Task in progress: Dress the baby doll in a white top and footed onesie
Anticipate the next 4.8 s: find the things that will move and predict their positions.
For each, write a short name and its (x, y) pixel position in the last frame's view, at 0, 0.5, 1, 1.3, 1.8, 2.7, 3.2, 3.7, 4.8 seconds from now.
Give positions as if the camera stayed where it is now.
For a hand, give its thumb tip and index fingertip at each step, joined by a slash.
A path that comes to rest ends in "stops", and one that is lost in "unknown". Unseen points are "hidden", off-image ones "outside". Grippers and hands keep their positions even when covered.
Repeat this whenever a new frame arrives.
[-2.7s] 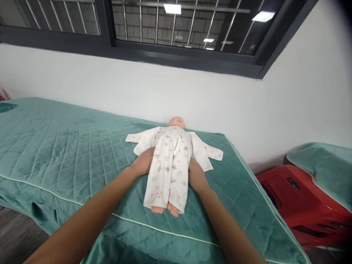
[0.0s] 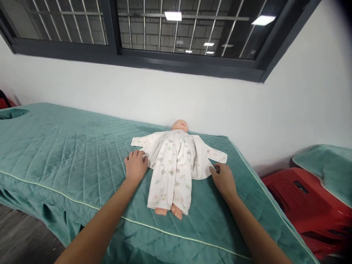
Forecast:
left hand: (145, 156)/(145, 155) (143, 154)/(137, 152) (142, 154)/(140, 157) (142, 154)/(141, 156) (142, 153)/(141, 153) (178, 158)/(180, 157) (179, 158)/(180, 157) (174, 126)/(177, 127) (180, 127)/(181, 129)
right hand: (211, 167)/(213, 166) (219, 167)/(216, 164) (197, 150)/(196, 142) (185, 163)/(179, 155) (185, 158)/(183, 157) (182, 141)/(181, 144) (175, 128)/(173, 130) (182, 129)/(186, 132) (185, 127)/(182, 128)

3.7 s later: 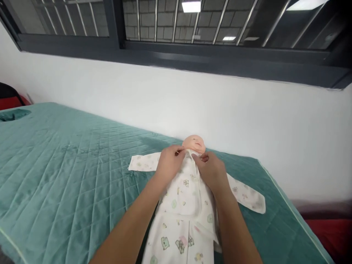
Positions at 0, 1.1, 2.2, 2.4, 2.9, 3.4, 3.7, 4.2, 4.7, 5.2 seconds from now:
left hand: (186, 153)/(189, 155) (194, 151)/(195, 155) (194, 156)/(196, 151) (191, 154)/(194, 152) (189, 156)/(201, 154) (189, 156)/(197, 155) (189, 157)/(200, 155) (193, 161)/(196, 166) (192, 168)/(196, 167) (193, 167)/(193, 166)
right hand: (196, 155)/(202, 159) (201, 153)/(196, 153) (194, 159)/(197, 155) (195, 158)/(196, 155) (203, 159)/(200, 155) (205, 163)/(195, 166) (204, 168)/(194, 169) (195, 169)/(200, 174) (200, 171)/(198, 169) (193, 171)/(195, 168)

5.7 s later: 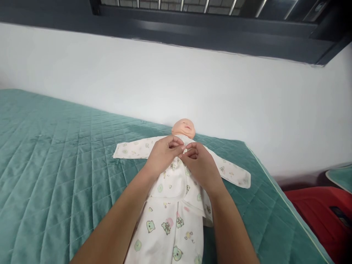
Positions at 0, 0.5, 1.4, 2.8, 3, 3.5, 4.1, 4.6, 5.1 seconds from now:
left hand: (185, 147)/(184, 146) (183, 151)/(182, 141) (179, 146)/(180, 145) (189, 163)/(186, 167) (189, 163)/(187, 165) (189, 164)/(188, 165) (188, 165)/(184, 167) (180, 168)/(185, 169) (176, 167)/(181, 159)
right hand: (181, 153)/(185, 149) (181, 154)/(186, 149) (182, 159)/(188, 151) (192, 165)/(191, 168) (190, 162)/(191, 166) (194, 162)/(190, 162) (189, 165)/(187, 163) stops

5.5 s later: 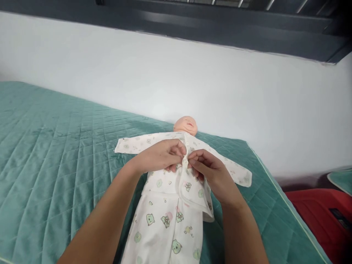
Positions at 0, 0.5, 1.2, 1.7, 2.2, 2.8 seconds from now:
left hand: (180, 161)/(185, 157) (180, 166)/(186, 159) (182, 160)/(181, 159) (185, 143)/(190, 141) (188, 140)/(193, 136) (186, 141)/(189, 133)
right hand: (191, 159)/(190, 159) (190, 159)/(189, 160) (189, 159)/(189, 162) (196, 151)/(195, 146) (191, 153)/(191, 142) (189, 141)/(185, 134)

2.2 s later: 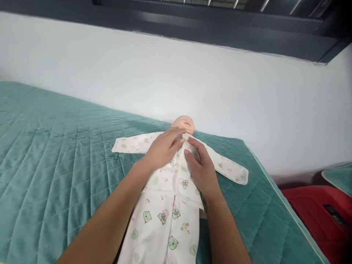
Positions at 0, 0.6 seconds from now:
right hand: (188, 151)/(188, 140) (186, 140)/(182, 133)

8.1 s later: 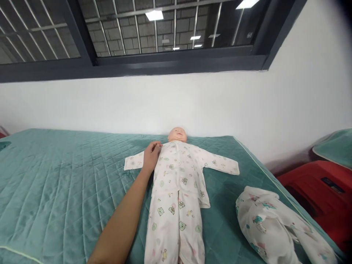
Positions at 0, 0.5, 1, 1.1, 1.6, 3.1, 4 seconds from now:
left hand: (159, 145)/(161, 143) (159, 145)/(161, 144) (161, 144)/(163, 143) (162, 144)/(164, 143) (174, 147)/(178, 142) (176, 150)/(181, 149) (177, 150)/(181, 149)

